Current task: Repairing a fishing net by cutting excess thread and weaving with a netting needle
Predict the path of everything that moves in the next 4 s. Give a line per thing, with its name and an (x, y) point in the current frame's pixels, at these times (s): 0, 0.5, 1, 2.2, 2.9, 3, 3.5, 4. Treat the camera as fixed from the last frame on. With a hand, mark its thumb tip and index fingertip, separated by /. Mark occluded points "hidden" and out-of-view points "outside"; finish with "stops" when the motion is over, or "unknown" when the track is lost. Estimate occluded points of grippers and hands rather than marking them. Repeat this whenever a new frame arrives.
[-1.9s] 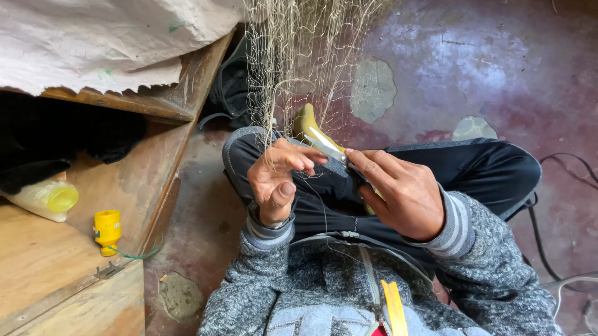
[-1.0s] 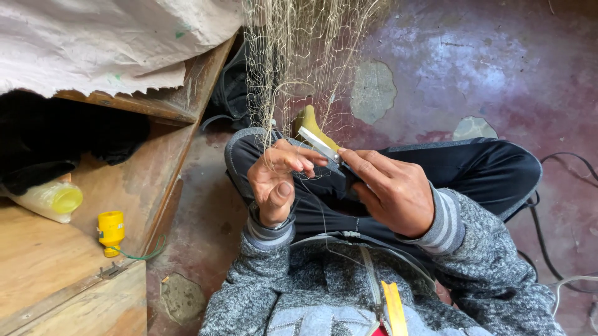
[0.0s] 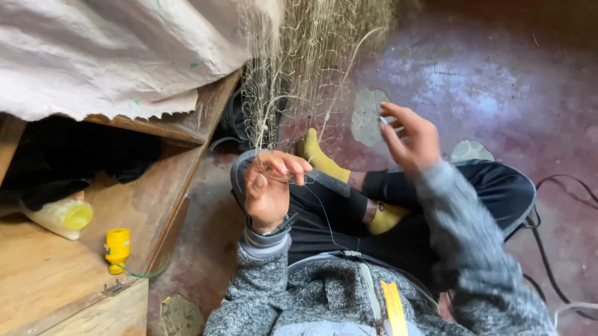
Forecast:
yellow netting needle: (394, 308) (358, 186) (325, 145) hidden (345, 160) (343, 158) (340, 156) (407, 243)
fishing net: (299, 65) (305, 65) (308, 68) (324, 74) (325, 74) (324, 75) (326, 66) (323, 69)
left hand: (263, 178)/(283, 174) (276, 180)/(291, 174) (283, 184)/(297, 181) (296, 182)/(312, 178) (320, 182)/(318, 185) (322, 182)/(320, 185) (318, 183)/(317, 185) (304, 181)/(307, 185)
right hand: (384, 125)/(383, 107) (379, 185)/(348, 183) (334, 145)/(325, 143) outside (353, 163)/(353, 137) (352, 160)/(351, 134) (351, 160)/(350, 139) (419, 248)/(402, 241)

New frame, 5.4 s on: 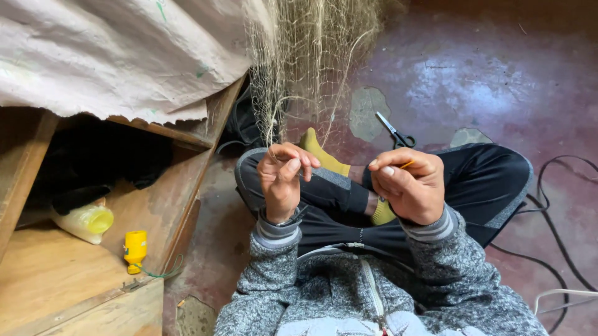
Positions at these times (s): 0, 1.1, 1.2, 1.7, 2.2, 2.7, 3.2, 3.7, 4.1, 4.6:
yellow netting needle: (406, 165) (388, 208) (396, 196) (363, 145) (321, 136) (324, 137) (376, 113) (388, 72) (382, 132) (324, 259)
fishing net: (301, 63) (315, 55) (313, 56) (310, 59) (303, 63) (306, 64) (304, 66) (302, 67) (294, 65) (306, 62)
left hand: (297, 159)/(296, 160) (303, 132)/(311, 134) (298, 133)/(308, 133) (294, 143)/(298, 141) (290, 147)/(292, 149) (293, 149)/(297, 151) (291, 149)/(295, 148) (285, 156)/(290, 156) (282, 147)/(284, 139) (312, 159)/(302, 143)
right hand: (384, 170)/(373, 168) (364, 205)/(353, 205) (371, 194)/(361, 193) (340, 151)/(334, 138) (296, 145)/(291, 140) (302, 143)/(298, 142) (351, 110)/(345, 107) (366, 58)/(364, 60) (363, 139)/(364, 149) (318, 262)/(304, 265)

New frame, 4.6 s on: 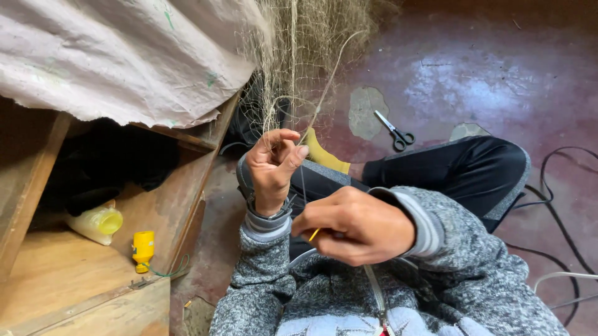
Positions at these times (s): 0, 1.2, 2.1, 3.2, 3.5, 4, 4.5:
yellow netting needle: (315, 234) (288, 128) (278, 134) (286, 141) (282, 144) (333, 122) (299, 132)
fishing net: (299, 58) (277, 63) (265, 79) (264, 88) (267, 87) stops
left hand: (308, 149)/(298, 135) (256, 135)/(262, 138) (261, 137)/(270, 140) (258, 141)/(266, 148) (266, 139)/(275, 145) (264, 138)/(276, 137) (264, 136)/(278, 140)
right hand: (310, 236)/(297, 240) (290, 126)/(281, 128) (285, 130)/(282, 129) (280, 141)/(273, 136) (273, 148)/(262, 143) (335, 112)/(338, 110) (306, 131)/(297, 131)

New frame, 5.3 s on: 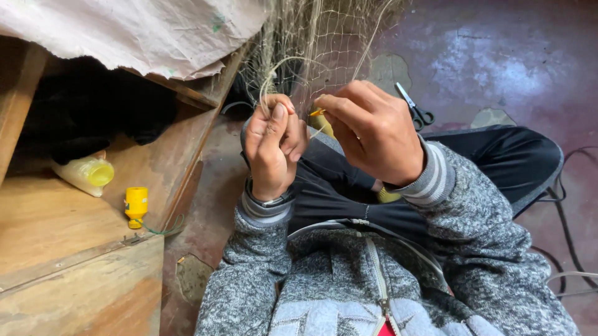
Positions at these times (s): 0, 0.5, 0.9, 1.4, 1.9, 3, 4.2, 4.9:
yellow netting needle: (320, 113) (325, 120) (324, 120) (327, 124) (316, 123) (350, 135) (325, 209) (383, 208)
left hand: (280, 108)/(291, 116) (274, 113)/(285, 119) (275, 115)/(286, 121) (276, 117)/(286, 121) (284, 120)/(292, 126) (284, 115)/(291, 123) (314, 112)/(317, 114) (275, 106)/(293, 109)
right hand: (331, 109)/(319, 101) (321, 110)/(311, 105) (320, 114)/(307, 109) (316, 117)/(304, 107) (314, 131)/(311, 115) (345, 153)/(334, 138) (333, 207)/(314, 211) (379, 206)/(356, 202)

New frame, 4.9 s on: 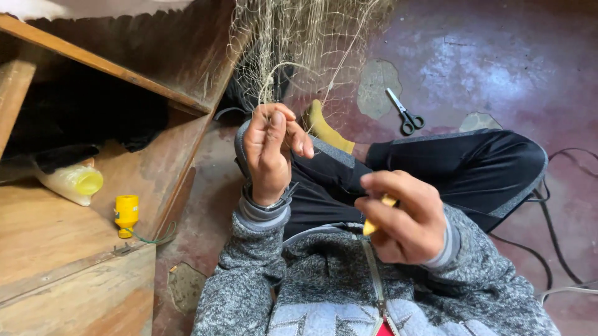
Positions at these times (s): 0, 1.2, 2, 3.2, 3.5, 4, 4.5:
black-handled scissors: (404, 113) (399, 100) hidden (362, 163) (325, 124) (320, 121) (324, 125)
yellow netting needle: (378, 213) (399, 291) stops
fishing net: (299, 49) (281, 30) (291, 28) (304, 29) (305, 25) (306, 26) (314, 22)
left hand: (275, 115)/(292, 117) (258, 93)/(269, 104) (258, 98)/(267, 109) (273, 102)/(279, 115) (281, 106)/(287, 119) (282, 110)/(287, 122) (284, 113)/(289, 126)
right hand: (380, 213)/(357, 209) (402, 110)/(410, 110) (355, 138)/(353, 129) (356, 184)/(359, 142) (329, 145)/(329, 118) (326, 142)/(322, 115) (327, 146)/(325, 120)

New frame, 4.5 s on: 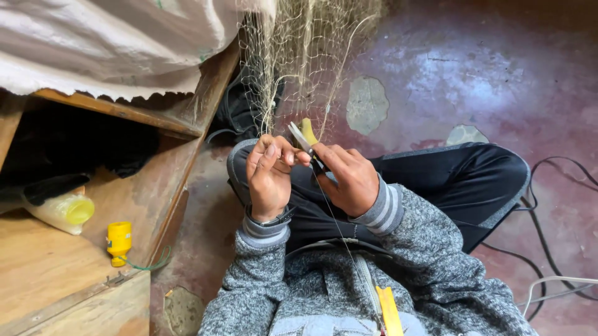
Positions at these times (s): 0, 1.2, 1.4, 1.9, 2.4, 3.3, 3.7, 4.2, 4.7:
black-handled scissors: (310, 152) (375, 108) (389, 117) (379, 111) stops
fishing net: (294, 58) (308, 47) (314, 39) (319, 22) (327, 14) (368, 13) (391, 17) (368, 37) (371, 39)
left hand: (270, 145)/(276, 157) (213, 166)/(225, 172) (216, 163)/(226, 170) (190, 117)/(201, 119) (217, 80)/(227, 80) (319, 152)/(362, 151) (295, 99)/(359, 77) (305, 109)/(335, 89) (375, 118)/(381, 110)
right hand: (315, 172)/(311, 148) (373, 122)/(373, 125) (361, 106)/(364, 103) (391, 87)/(379, 83) (396, 111)/(387, 108) (422, 126)/(420, 117) (461, 123)/(459, 116) (462, 119)/(458, 112) (421, 128)/(420, 119)

